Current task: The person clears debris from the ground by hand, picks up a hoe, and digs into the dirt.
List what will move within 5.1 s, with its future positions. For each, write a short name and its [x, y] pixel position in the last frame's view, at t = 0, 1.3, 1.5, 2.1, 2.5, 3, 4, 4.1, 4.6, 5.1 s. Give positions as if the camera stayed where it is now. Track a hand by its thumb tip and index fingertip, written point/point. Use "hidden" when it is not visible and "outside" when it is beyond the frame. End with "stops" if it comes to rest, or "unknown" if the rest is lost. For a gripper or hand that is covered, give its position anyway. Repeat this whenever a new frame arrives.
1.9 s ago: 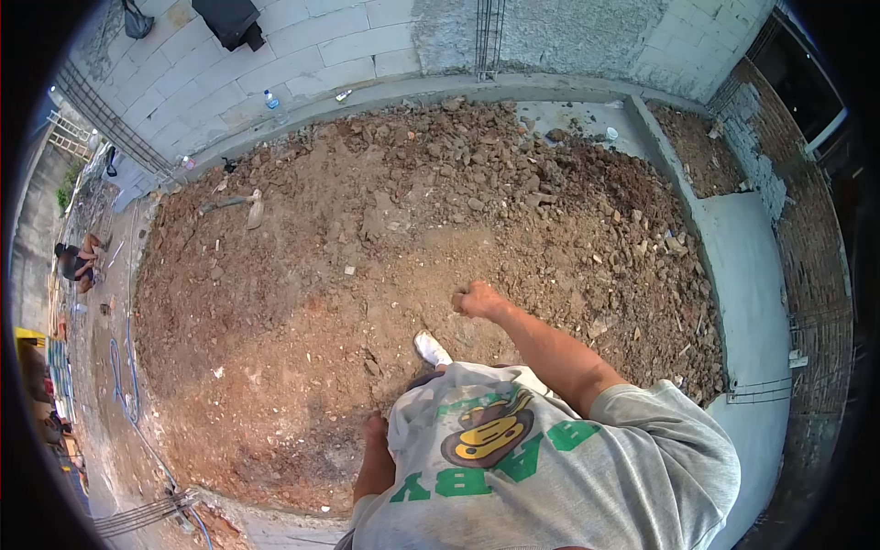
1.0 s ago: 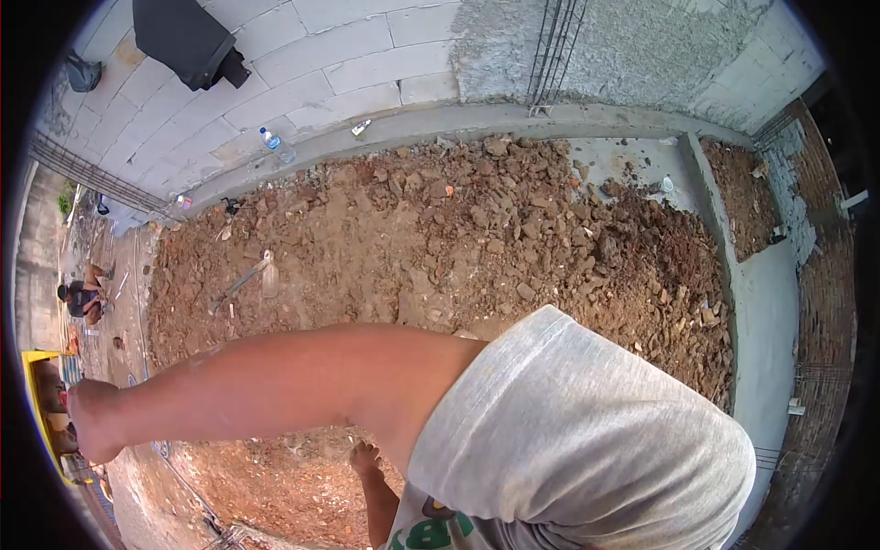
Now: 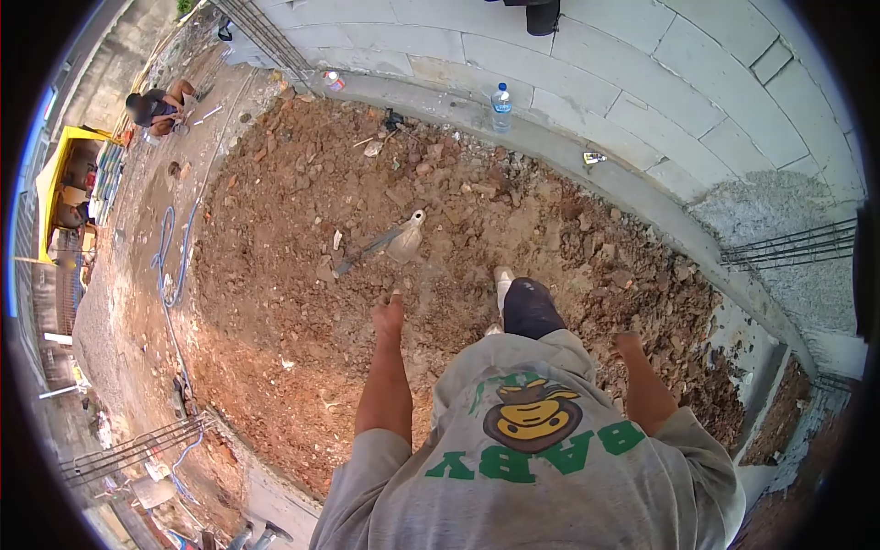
hoe with metal pipe handle: [382, 242] [366, 227] [344, 238] [307, 205] [297, 178] [290, 188] [298, 183] [297, 180] [296, 152] [308, 144]
left hand: [397, 292]/[395, 297] [345, 257]/[338, 266] [336, 268]/[329, 281] [301, 223]/[299, 231] [284, 193]/[279, 202] [282, 196]/[279, 203] [279, 194]/[280, 199] [280, 188]/[281, 191] [285, 157]/[285, 160] [305, 141]/[303, 149]
right hand: [618, 351]/[625, 354] [474, 149]/[479, 157] [438, 138]/[445, 144] [396, 90]/[403, 91] [374, 84]/[380, 86] [357, 80]/[361, 82] [367, 86]/[371, 90] [376, 91]/[381, 95] [379, 63]/[383, 67] [364, 48]/[369, 50]

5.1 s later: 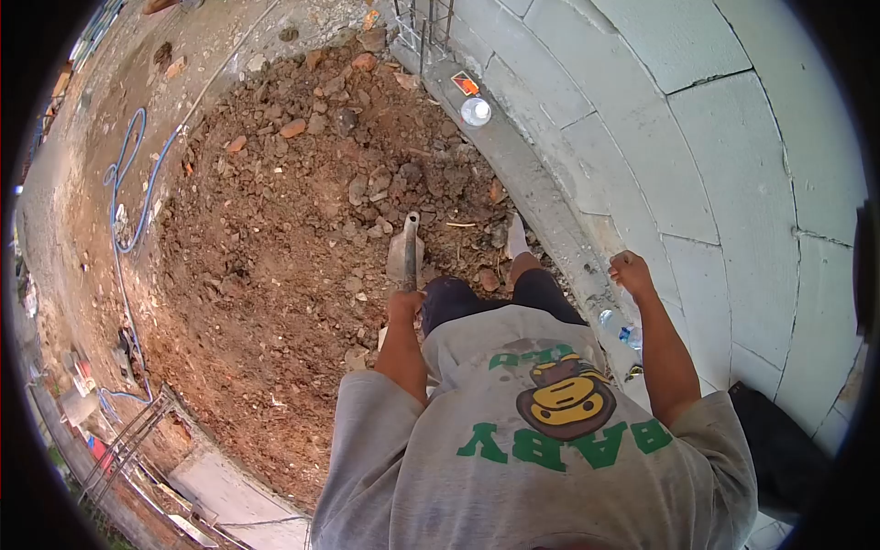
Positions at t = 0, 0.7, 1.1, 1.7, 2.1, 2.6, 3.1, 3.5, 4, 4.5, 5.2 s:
hoe with metal pipe handle: [410, 254] [361, 272] [355, 242] [358, 229] [354, 233] [348, 222] [358, 230] [359, 253] [347, 263] [339, 259] [326, 265]
round gray-brown dirt clod: hidden [396, 183] [396, 183] [395, 188] [404, 190] [401, 167] [398, 164] [398, 164] [398, 164] hidden hidden
left hand: [426, 297]/[417, 308] [355, 315]/[353, 320] [352, 282]/[342, 286] [324, 250]/[320, 262] [317, 253]/[314, 263] [314, 237]/[311, 246] [333, 256]/[328, 261] [349, 297]/[339, 308] [342, 302]/[333, 315] [330, 285]/[323, 305] [328, 290]/[328, 313]
right hand: [612, 263]/[611, 266] [530, 243]/[542, 244] [389, 185]/[403, 164] [399, 191]/[402, 169] [408, 200]/[418, 188] [400, 171]/[415, 157] [398, 169]/[405, 150] [441, 203]/[456, 195] [422, 161]/[437, 164] [413, 146]/[426, 149] [355, 123]/[370, 118]

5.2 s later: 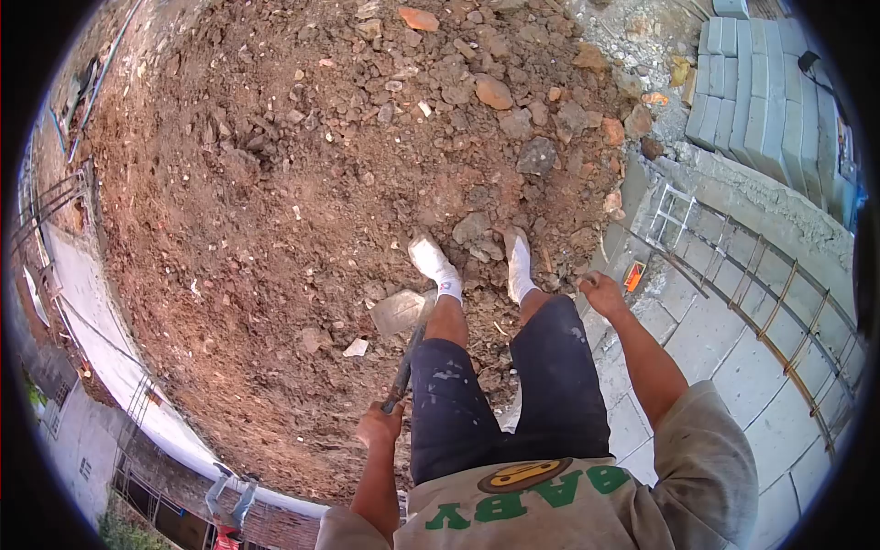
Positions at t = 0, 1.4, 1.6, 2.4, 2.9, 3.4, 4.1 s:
hoe with metal pipe handle: [408, 355] [420, 393] [414, 393] [413, 357] [420, 360] [445, 370] [461, 393]
large brown lump of rubble: [241, 165] [241, 165] [241, 165] [241, 165] [240, 214] [475, 399] [488, 384]
left hand: [403, 404]/[381, 411] [457, 428]/[445, 432] [454, 429]/[444, 434] [437, 415]/[443, 430] [448, 407]/[453, 421] [501, 399]/[504, 408] [499, 439]/[499, 433]
right hand: [579, 281]/[586, 281] [431, 255]/[438, 224] [409, 255]/[415, 223] [242, 168]/[255, 146] [244, 211]/[231, 190] [450, 403]/[437, 391] [481, 364]/[481, 349]

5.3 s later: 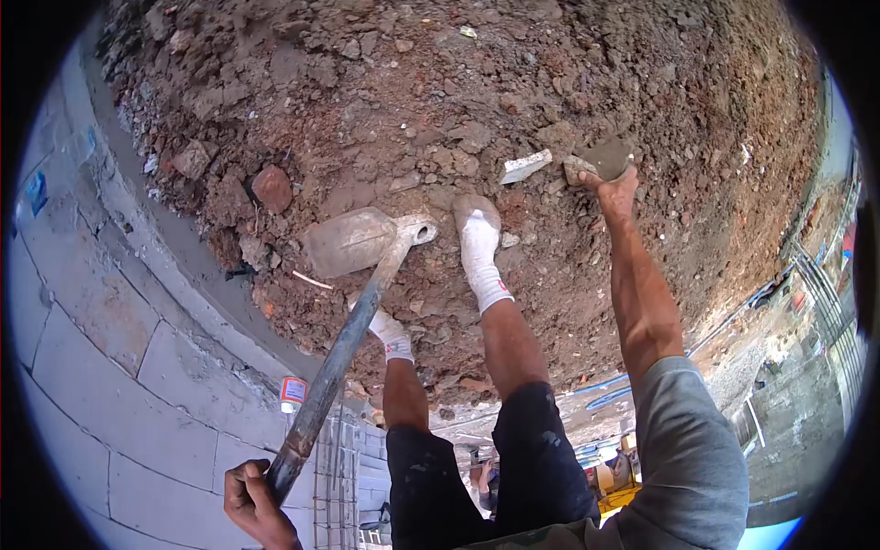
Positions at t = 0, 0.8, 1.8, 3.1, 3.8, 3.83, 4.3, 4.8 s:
hoe with metal pipe handle: [355, 327] [329, 334] [320, 367] [253, 351] [261, 258] [261, 254] [236, 237] [92, 112]
flat gray stone slab: [606, 158] [254, 203] stops
white tile shard: [525, 166] [521, 167] [294, 187] stops
left hand: [248, 464]/[263, 472] [194, 454]/[222, 459] [233, 476]/[241, 473] [336, 508]/[339, 506] [148, 394]/[166, 386] [145, 390]/[162, 380] [188, 427]/[218, 399] [135, 279]/[134, 255]
right hand: [584, 174]/[620, 163] [530, 145]/[589, 135] [355, 282]/[360, 291] [277, 336]/[290, 316] [235, 248]/[259, 252] [236, 251]/[262, 253] [280, 220]/[295, 224] [83, 81]/[91, 88]

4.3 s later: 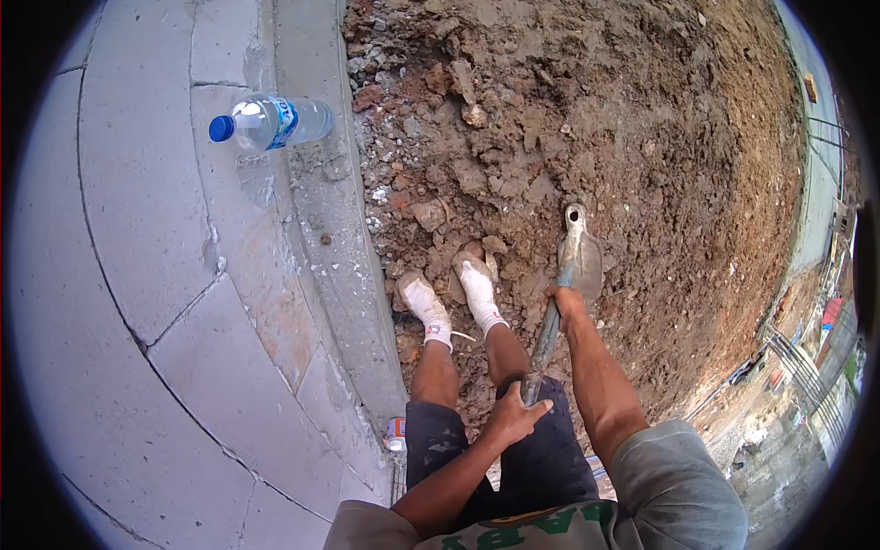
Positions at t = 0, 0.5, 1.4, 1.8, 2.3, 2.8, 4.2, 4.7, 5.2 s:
hoe with metal pipe handle: [558, 296] [553, 176] [532, 297] [566, 174] [494, 299] [594, 223] [448, 184] [429, 136] [436, 175]
left hand: [553, 402]/[527, 395] [492, 301]/[478, 282] [434, 399]/[431, 383] [492, 254]/[486, 240] [408, 399]/[400, 391] [532, 322]/[521, 310] [453, 338]/[447, 338] [435, 273]/[428, 276] [448, 343]/[439, 345]
right hand: [544, 291]/[546, 295] [556, 145]/[547, 152] [502, 305]/[506, 305] [561, 152]/[558, 156] [466, 309]/[469, 309] [591, 203]/[590, 209] [434, 196]/[453, 193] [418, 120]/[430, 121] [404, 206]/[428, 198]

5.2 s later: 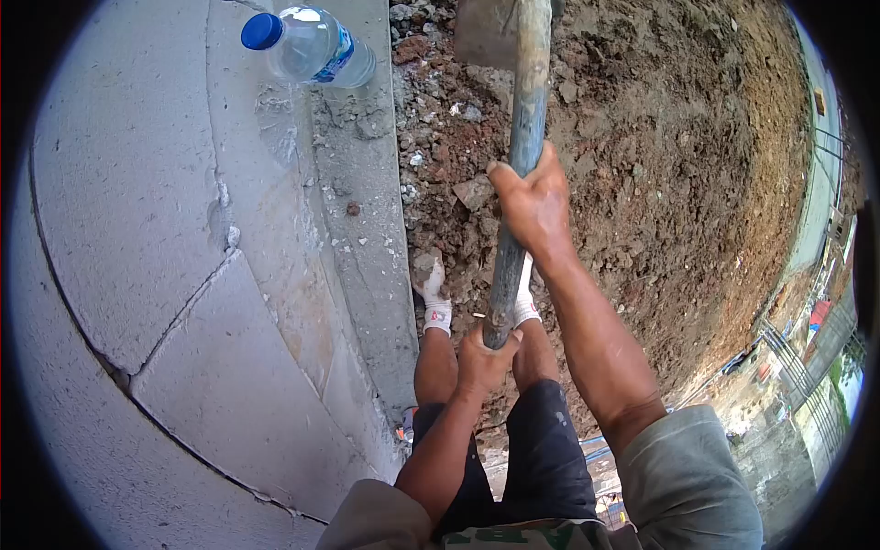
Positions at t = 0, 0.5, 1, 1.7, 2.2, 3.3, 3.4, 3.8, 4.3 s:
hoe with metal pipe handle: [527, 137] [522, 222] [452, 262] [634, 229] [679, 196] [657, 205] [661, 202] [691, 179] [683, 204]
left hand: [517, 332]/[505, 335] [516, 406]/[505, 400] [487, 406]/[478, 409] [609, 392]/[585, 385] [548, 312]/[535, 311] [498, 209]/[486, 221] [513, 183]/[503, 196] [549, 139]/[537, 151] [495, 87]/[480, 103]
right hand: [500, 168]/[521, 162] [496, 265]/[512, 255] [442, 284]/[458, 274] [620, 234]/[625, 237] [663, 189]/[663, 194] [648, 238]/[647, 248] [653, 238]/[654, 246] [688, 194]/[682, 208] [688, 254]/[687, 260]

